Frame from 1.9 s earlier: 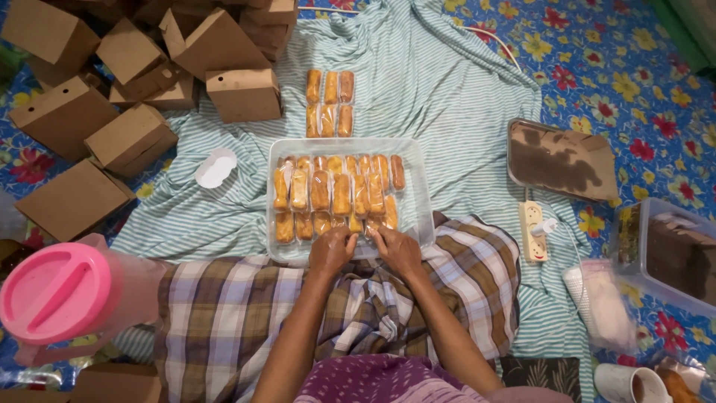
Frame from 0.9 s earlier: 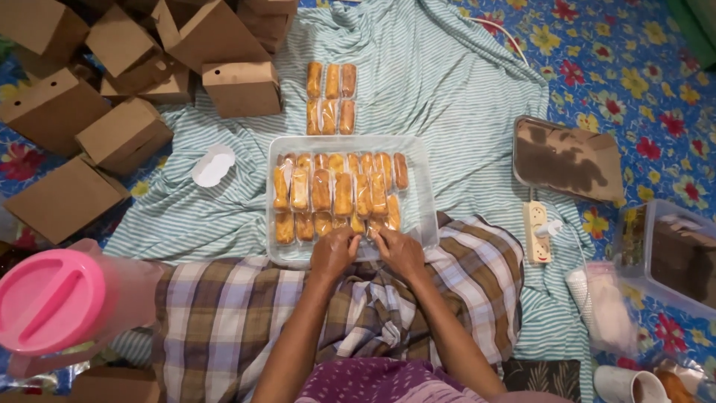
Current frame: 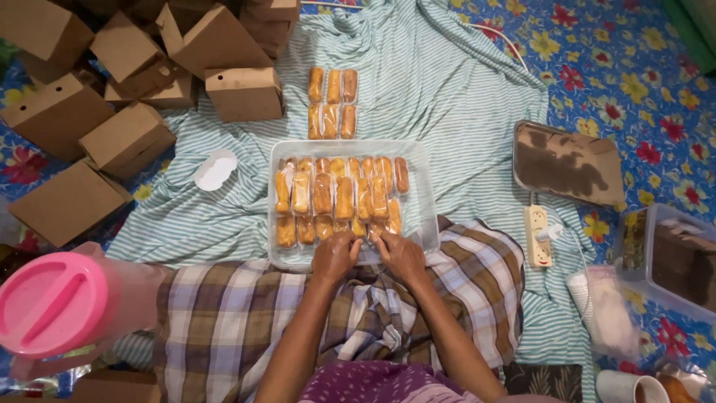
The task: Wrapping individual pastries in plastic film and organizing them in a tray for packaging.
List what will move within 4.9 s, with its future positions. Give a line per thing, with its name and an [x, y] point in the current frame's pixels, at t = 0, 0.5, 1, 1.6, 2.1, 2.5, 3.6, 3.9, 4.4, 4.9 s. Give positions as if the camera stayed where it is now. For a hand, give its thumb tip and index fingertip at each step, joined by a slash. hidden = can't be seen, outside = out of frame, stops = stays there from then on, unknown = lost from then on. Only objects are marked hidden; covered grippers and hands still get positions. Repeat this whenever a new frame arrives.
left hand: [360, 243]/[355, 242] [360, 243]/[355, 242] [360, 243]/[355, 243] [360, 243]/[355, 243] [360, 243]/[355, 243] [360, 242]/[355, 243] [303, 242]/[315, 212] [304, 215]/[336, 212] [322, 215]/[332, 216] [326, 213]/[335, 213]
right hand: [374, 239]/[381, 247] [373, 240]/[380, 247] [372, 238]/[380, 248] [373, 240]/[381, 248] [373, 239]/[380, 249] [374, 240]/[380, 248] [311, 246]/[302, 214] [341, 184]/[348, 152] [367, 130]/[369, 121] [347, 123]/[355, 134]

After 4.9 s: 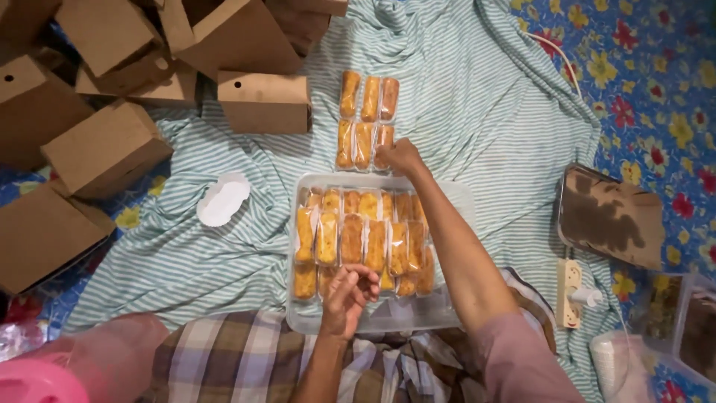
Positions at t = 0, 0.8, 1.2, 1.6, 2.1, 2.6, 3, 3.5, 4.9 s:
left hand: [356, 276]/[365, 274] [359, 276]/[367, 273] [355, 270]/[360, 275] [355, 278]/[363, 273] [345, 289]/[354, 295] outside/[519, 388] outside/[533, 402] outside/[515, 389] [336, 280]/[344, 269]
right hand: [378, 147]/[386, 162] [376, 151]/[396, 151] [432, 199]/[433, 184] [490, 322]/[493, 309] [466, 376]/[490, 345] [481, 353]/[436, 321] [489, 355]/[445, 312] [466, 339]/[438, 305] [401, 157]/[404, 166]

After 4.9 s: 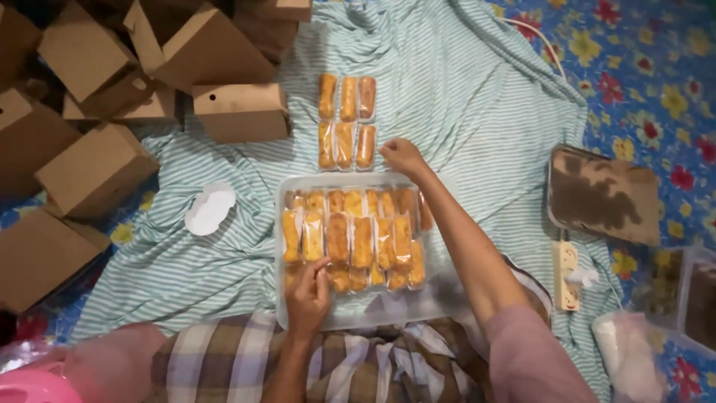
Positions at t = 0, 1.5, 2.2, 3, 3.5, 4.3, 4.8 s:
wrapped golden-brown pastry in white paper liner: [366, 146] [395, 246] [391, 327] [394, 361] [402, 355] [404, 358] [392, 356]
left hand: [320, 272]/[327, 261] [358, 283]/[360, 266] [372, 313]/[373, 308] [382, 331]/[385, 324] [386, 327]/[393, 314] [385, 326]/[393, 313] [383, 318]/[379, 314]
right hand: [381, 149]/[385, 158] [383, 263]/[388, 231] [376, 365]/[378, 309] [392, 398]/[378, 363] [402, 389]/[385, 355] [403, 393]/[389, 360] [393, 395]/[377, 364]

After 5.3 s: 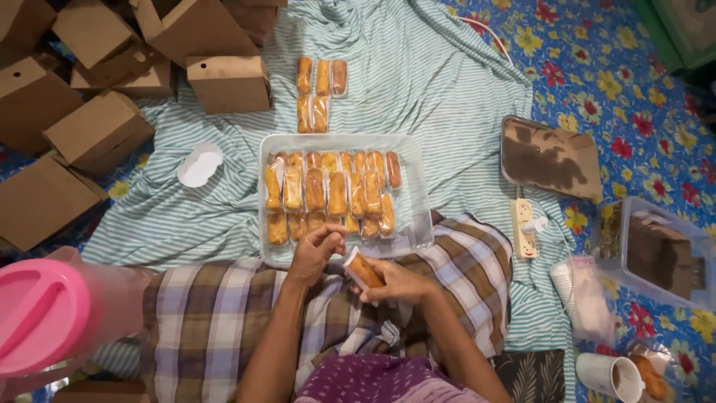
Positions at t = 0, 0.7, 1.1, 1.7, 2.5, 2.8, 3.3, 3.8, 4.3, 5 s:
wrapped golden-brown pastry in white paper liner: [364, 272] [361, 281] [367, 260] [365, 251] [363, 255] [366, 260] [358, 273] stops
left hand: [339, 233]/[345, 230] [354, 251]/[355, 253] [334, 228]/[337, 233] [349, 241]/[348, 232] [348, 240]/[345, 237] [339, 230]/[342, 223] [355, 250]/[358, 243] [348, 240]/[348, 244] [355, 251]/[361, 242] [351, 248]/[361, 243]
right hand: [364, 302]/[352, 278] [362, 311]/[348, 287] [361, 293]/[353, 265] [354, 282]/[351, 245] [355, 293]/[354, 256] [360, 295]/[354, 259] [360, 305]/[348, 275] stops

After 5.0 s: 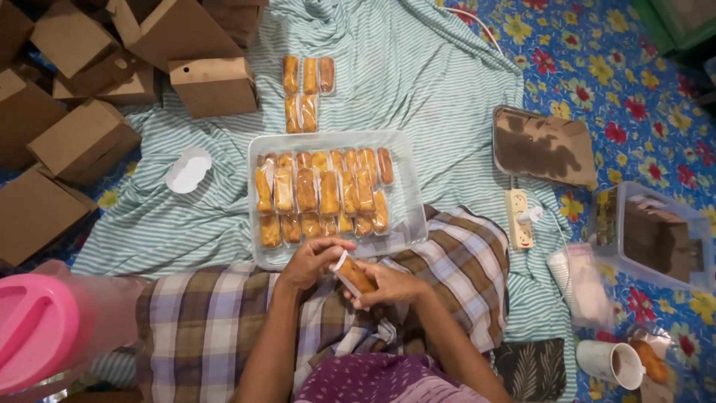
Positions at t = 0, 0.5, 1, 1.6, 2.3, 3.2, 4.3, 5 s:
wrapped golden-brown pastry in white paper liner: [355, 275] [353, 281] [360, 269] [353, 276] [354, 273] [351, 272] [353, 252] [370, 217]
left hand: [342, 248]/[353, 242] [346, 254]/[345, 255] [338, 241]/[345, 236] [347, 247]/[348, 248] [346, 252]/[348, 245] [341, 239]/[341, 240] [338, 240]/[339, 232] [351, 252]/[346, 233]
right hand: [357, 307]/[340, 277] [353, 314]/[338, 287] [358, 305]/[346, 276] [352, 309]/[339, 281] [354, 305]/[341, 276] [351, 304]/[340, 278] [341, 280]/[340, 251] [375, 206]/[359, 211]

